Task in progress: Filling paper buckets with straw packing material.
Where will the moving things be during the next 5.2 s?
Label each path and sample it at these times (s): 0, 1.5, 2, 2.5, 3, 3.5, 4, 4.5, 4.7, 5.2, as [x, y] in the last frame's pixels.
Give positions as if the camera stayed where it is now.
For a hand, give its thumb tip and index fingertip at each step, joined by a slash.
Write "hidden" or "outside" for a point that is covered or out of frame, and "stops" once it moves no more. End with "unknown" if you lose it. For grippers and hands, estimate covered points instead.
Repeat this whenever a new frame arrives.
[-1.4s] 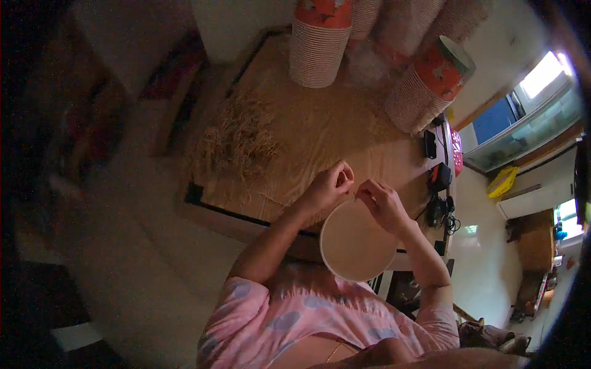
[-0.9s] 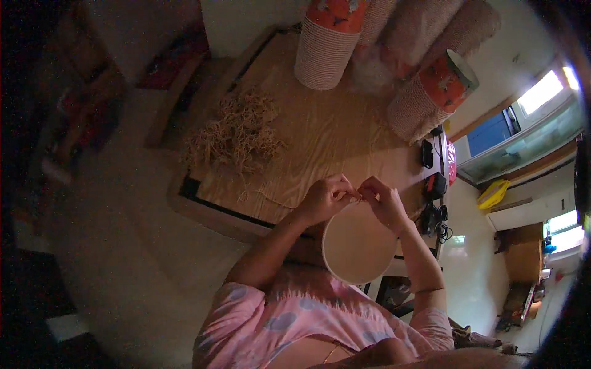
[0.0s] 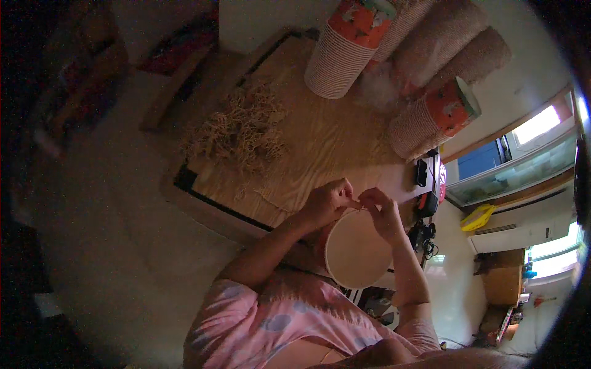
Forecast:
orange paper bucket with white interior: [357, 249] [365, 247] [363, 243] [368, 243] [365, 242] stops
left hand: [351, 211]/[355, 208] [359, 209]/[355, 207] [357, 205]/[353, 205] [357, 207]/[356, 203] [355, 207]/[353, 203] [356, 206]/[350, 196] [358, 205]/[353, 199] [301, 171]/[299, 137] [296, 171]/[292, 129] [294, 171]/[293, 151]

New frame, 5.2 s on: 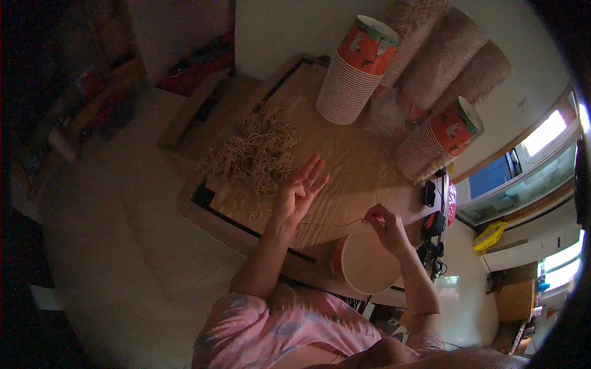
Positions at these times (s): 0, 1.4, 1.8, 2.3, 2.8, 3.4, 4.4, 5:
left hand: [305, 193]/[304, 174] [293, 177]/[282, 190] [290, 177]/[281, 189] [298, 188]/[285, 148] [357, 225]/[362, 213] [366, 221]/[364, 222] [359, 220]/[358, 220] [359, 219]/[356, 218]
right hand: [371, 218]/[370, 216] [369, 217]/[368, 216] [369, 218]/[368, 216] [368, 217]/[369, 216] [369, 215]/[368, 214] [371, 213]/[372, 210] [385, 219]/[378, 208] [368, 211]/[368, 205]

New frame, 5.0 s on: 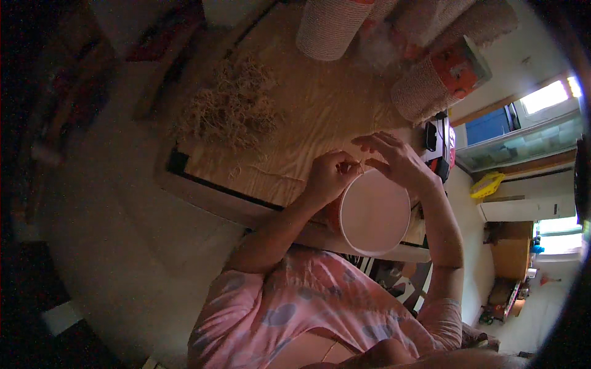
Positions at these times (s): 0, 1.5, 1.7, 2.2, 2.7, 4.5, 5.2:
piece of tan twine: [361, 165] [359, 171] [359, 172] [354, 171] [357, 172] [342, 175] [346, 171]
left hand: [357, 167]/[354, 166] [356, 178]/[352, 168] [356, 174]/[352, 168] [348, 167]/[353, 168] [347, 170]/[351, 168] [334, 181]/[333, 176] [338, 173]/[338, 171]
right hand: [367, 159]/[367, 152] [364, 166]/[364, 165] [365, 166]/[362, 166] [363, 174]/[363, 167] [369, 178]/[363, 166] [353, 171]/[355, 161] [356, 167]/[354, 163]

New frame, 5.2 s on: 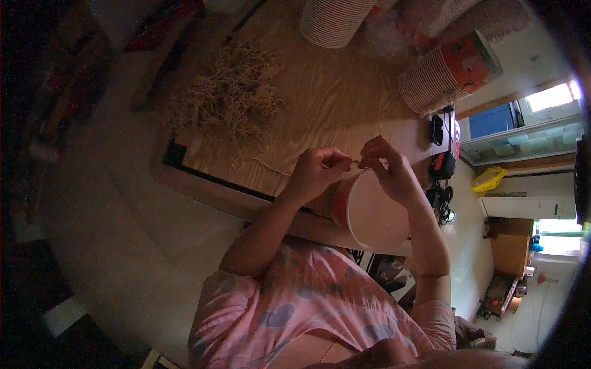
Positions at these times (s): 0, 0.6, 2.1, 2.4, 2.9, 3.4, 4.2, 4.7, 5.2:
left hand: [347, 165]/[347, 162] [348, 160]/[346, 156] [355, 163]/[350, 159] [356, 163]/[352, 160] [356, 164]/[350, 161] [359, 166]/[354, 162] [356, 165]/[351, 162] [359, 164]/[352, 162] [354, 144]/[354, 147]

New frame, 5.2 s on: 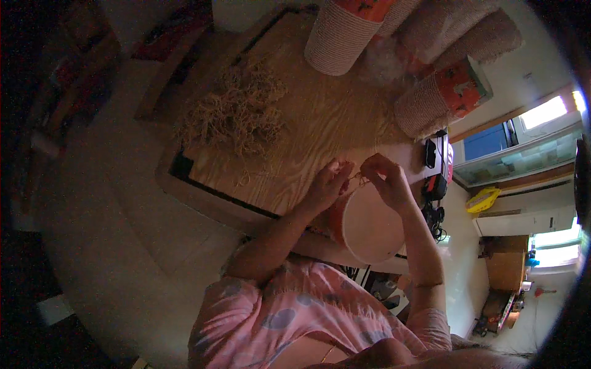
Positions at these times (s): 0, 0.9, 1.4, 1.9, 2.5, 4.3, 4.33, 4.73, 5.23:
piece of tan twine: [357, 175] [363, 178] [358, 181] [362, 176] [368, 177] [374, 164] [373, 164] [373, 162] [363, 174]
left hand: [352, 167]/[351, 170] [362, 176]/[360, 178] [356, 174]/[351, 175] [358, 177]/[348, 170] [367, 180]/[364, 179] [369, 161]/[371, 161] [368, 161]/[371, 160] [368, 162]/[369, 159] [349, 174]/[350, 171]
right hand: [366, 171]/[366, 171] [366, 181]/[368, 179] [367, 184]/[365, 181] [365, 171]/[365, 171] [373, 167]/[373, 169] [383, 159]/[380, 154] [383, 159]/[380, 154] [383, 154]/[380, 149] [375, 171]/[374, 168]

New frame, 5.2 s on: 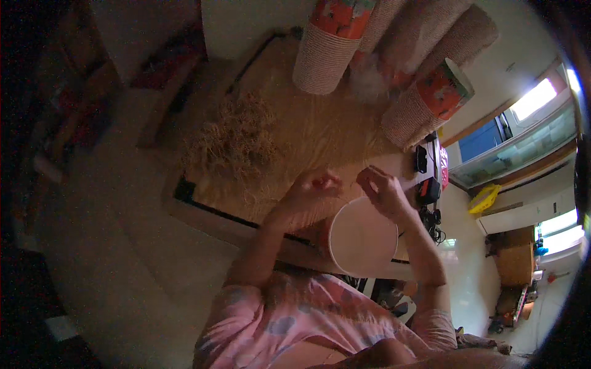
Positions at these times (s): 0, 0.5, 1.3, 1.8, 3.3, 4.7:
piece of tan twine: [352, 185] [348, 199] [350, 203] [348, 195] [339, 195] [343, 194]
left hand: [338, 187]/[340, 185] [341, 200]/[338, 196] [342, 207]/[342, 203] [346, 203]/[350, 197] [333, 187]/[337, 187] [335, 188]/[337, 192]
right hand: [363, 182]/[362, 179] [356, 194]/[356, 192] [359, 195]/[358, 194] [354, 192]/[353, 191] [351, 201]/[345, 192] [351, 191]/[348, 189]

